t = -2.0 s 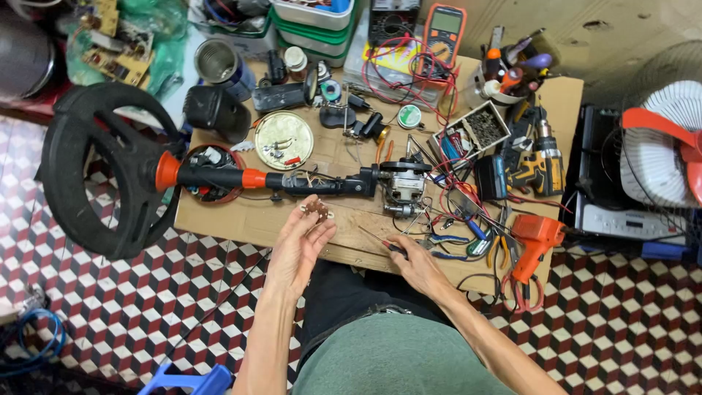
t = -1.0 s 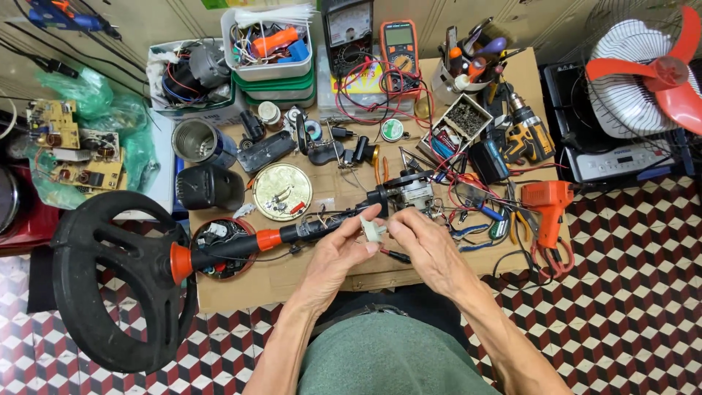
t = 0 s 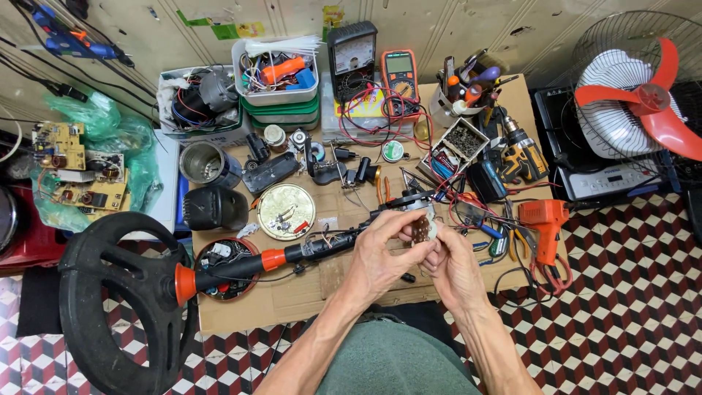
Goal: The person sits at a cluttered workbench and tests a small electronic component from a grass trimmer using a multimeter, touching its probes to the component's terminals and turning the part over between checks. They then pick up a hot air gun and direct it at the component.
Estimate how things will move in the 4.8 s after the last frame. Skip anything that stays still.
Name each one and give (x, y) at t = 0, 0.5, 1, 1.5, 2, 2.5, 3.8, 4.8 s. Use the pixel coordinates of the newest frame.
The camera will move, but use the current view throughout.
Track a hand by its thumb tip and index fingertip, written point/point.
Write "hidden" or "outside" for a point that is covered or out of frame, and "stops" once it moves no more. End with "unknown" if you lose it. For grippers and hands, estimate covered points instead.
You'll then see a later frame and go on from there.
small round brown and white rotary switch: (423, 229) (425, 239) (409, 225) (414, 231) (407, 232) (414, 229) (419, 245) (408, 230)
left hand: (431, 248)/(424, 210) (421, 259)/(432, 223) (401, 237)/(403, 222) (415, 253)/(414, 220) (414, 253)/(415, 216) (411, 236)/(415, 231) (430, 262)/(420, 221) (408, 235)/(405, 229)
right hand: (443, 223)/(420, 230) (437, 232)/(451, 258) (425, 226)/(414, 249) (425, 236)/(422, 253) (420, 229)/(432, 250) (425, 235)/(424, 243) (428, 234)/(424, 247) (420, 239)/(411, 252)

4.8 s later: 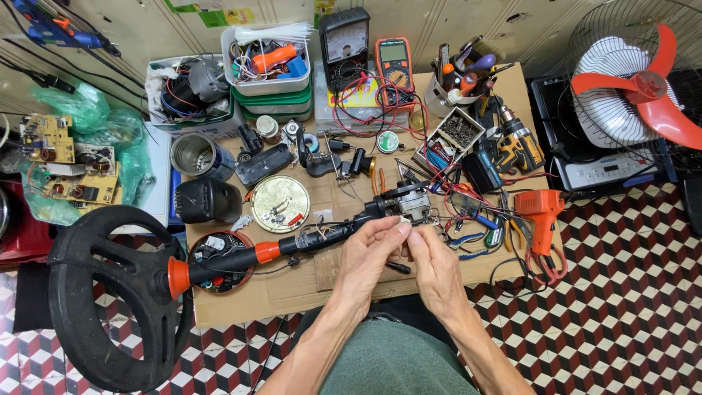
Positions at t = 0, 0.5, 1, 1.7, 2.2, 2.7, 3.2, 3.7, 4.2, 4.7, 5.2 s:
small round brown and white rotary switch: (404, 223) (401, 228) (399, 237) (394, 254) (391, 241) (395, 247) (392, 254) (388, 262) (385, 258) (383, 253) (388, 251)
left hand: (404, 227)/(401, 221) (397, 236)/(401, 221) (402, 243)/(395, 237) (384, 259)/(402, 246) (387, 240)/(392, 234) (391, 256)/(399, 237) (397, 242)/(391, 243) (374, 265)/(395, 247) (395, 233)/(383, 239) (373, 257)/(393, 237) (398, 217)/(380, 224)
right hand: (415, 232)/(407, 245) (418, 234)/(407, 254) (402, 256)/(408, 259) (398, 266)/(388, 290) (393, 249)/(386, 262) (387, 260)/(383, 277) (395, 253)/(401, 265) (396, 272)/(384, 293) (396, 246)/(399, 243) (391, 259)/(380, 279) (395, 234)/(400, 239)

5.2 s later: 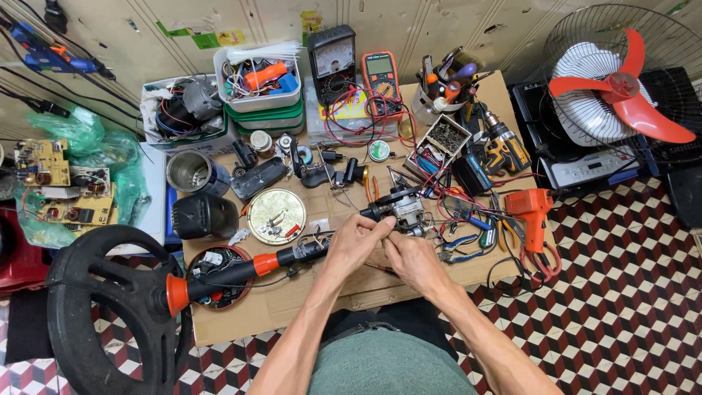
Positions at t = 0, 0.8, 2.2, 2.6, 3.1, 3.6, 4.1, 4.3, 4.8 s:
small round brown and white rotary switch: (383, 256) (390, 254) (387, 247) (397, 226) (405, 244) (398, 257) (393, 252) (390, 249) (391, 232)
left hand: (391, 224)/(373, 232) (387, 262)/(399, 241) (373, 240)/(390, 236) (368, 233)/(378, 219) (396, 252)/(402, 234) (374, 249)/(407, 242) (376, 234)/(414, 237) (379, 229)/(420, 230) (372, 223)/(394, 221)
right hand: (389, 240)/(394, 245) (393, 262)/(386, 278) (395, 257)/(384, 276) (395, 240)/(380, 247) (408, 257)/(404, 249) (405, 265)/(388, 282) (409, 258)/(390, 279) (408, 256)/(389, 275) (408, 241)/(389, 260)

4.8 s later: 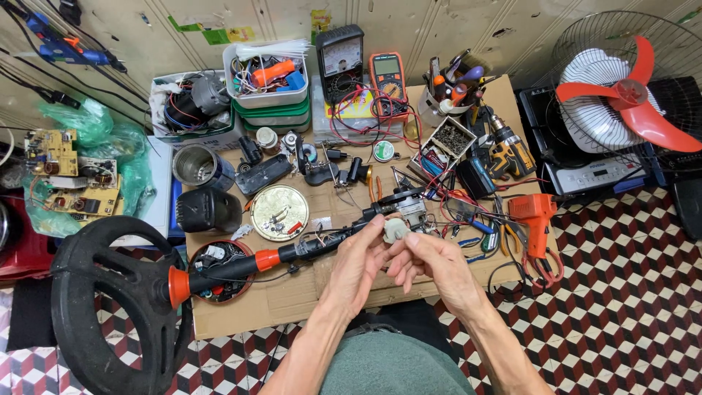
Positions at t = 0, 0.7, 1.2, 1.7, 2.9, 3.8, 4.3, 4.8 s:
left hand: (377, 220)/(399, 218) (373, 218)/(395, 210) (391, 242)/(389, 203) (412, 249)/(398, 191) (408, 250)/(395, 195) (391, 245)/(397, 212) (382, 233)/(394, 215) (380, 232)/(398, 213)
right hand: (412, 239)/(392, 257) (420, 235)/(405, 242) (408, 236)/(405, 234) (416, 239)/(411, 226) (423, 241)/(420, 221) (403, 244)/(400, 242) (401, 240)/(395, 245) (404, 239)/(404, 238)

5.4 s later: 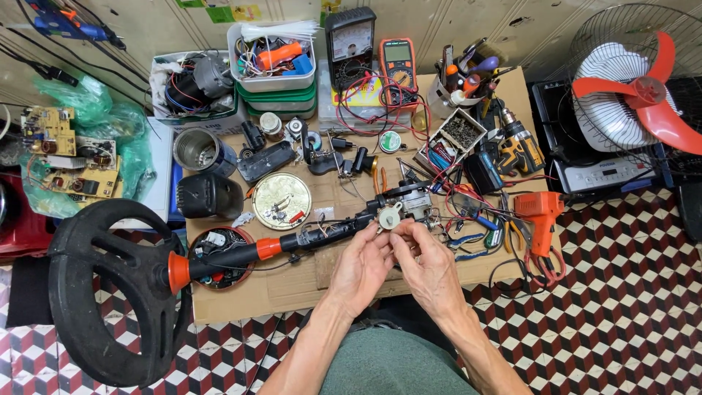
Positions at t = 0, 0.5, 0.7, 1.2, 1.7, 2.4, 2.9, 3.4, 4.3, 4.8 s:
small round brown and white rotary switch: (389, 217) (396, 220) (397, 220) (406, 228) (410, 228) (405, 226) (403, 227) (405, 231) (315, 232) (328, 282)
left hand: (373, 223)/(400, 219) (381, 226)/(400, 210) (381, 225)/(399, 211) (395, 238)/(397, 213) (411, 250)/(395, 200) (406, 245)/(390, 200) (405, 246)/(390, 201) (407, 248)/(396, 202) (321, 248)/(299, 225) (328, 295)/(307, 283)
right hand: (394, 240)/(397, 231) (403, 234)/(407, 230) (404, 235)/(407, 230) (416, 235)/(405, 243) (424, 231)/(402, 226) (434, 226)/(411, 227) (420, 227)/(406, 226) (414, 229)/(408, 231) (457, 242)/(450, 244) (400, 240)/(391, 241)

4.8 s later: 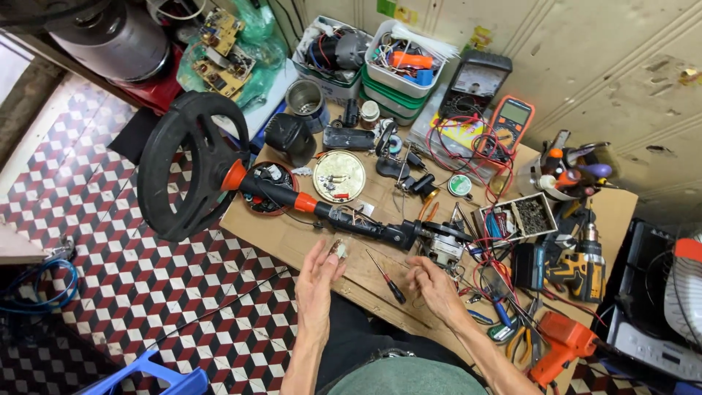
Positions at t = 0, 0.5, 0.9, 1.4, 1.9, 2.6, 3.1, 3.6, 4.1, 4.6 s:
small round brown and white rotary switch: (339, 250) (338, 248) (381, 255) (383, 263) (399, 250) hidden hidden hidden hidden hidden
black analog multimeter: (474, 88) (474, 88) (474, 88) (474, 88) (474, 88) (474, 88) (482, 87) (478, 98) (459, 114) (460, 100)
red and black multimeter test leads: (463, 140) (463, 140) (463, 140) (463, 140) (477, 146) (527, 156) (509, 159) (511, 132) (491, 142) (492, 143)
left hand: (333, 259)/(323, 241) (338, 257)/(330, 235) (377, 261)/(374, 242) (378, 271)/(375, 253) (397, 229)/(406, 235) (462, 129)/(445, 126) (467, 96)/(460, 84) (468, 95)/(459, 98) (454, 106)/(446, 117) (480, 171)/(469, 148)
right hand: (419, 268)/(410, 265) (402, 268)/(397, 265) (469, 309)/(460, 304) (489, 212)/(482, 210) (472, 169)/(478, 159) (544, 208)/(534, 205) (498, 230)/(494, 229) (524, 151)/(521, 151) (479, 177)/(475, 171) (489, 160)/(480, 163)

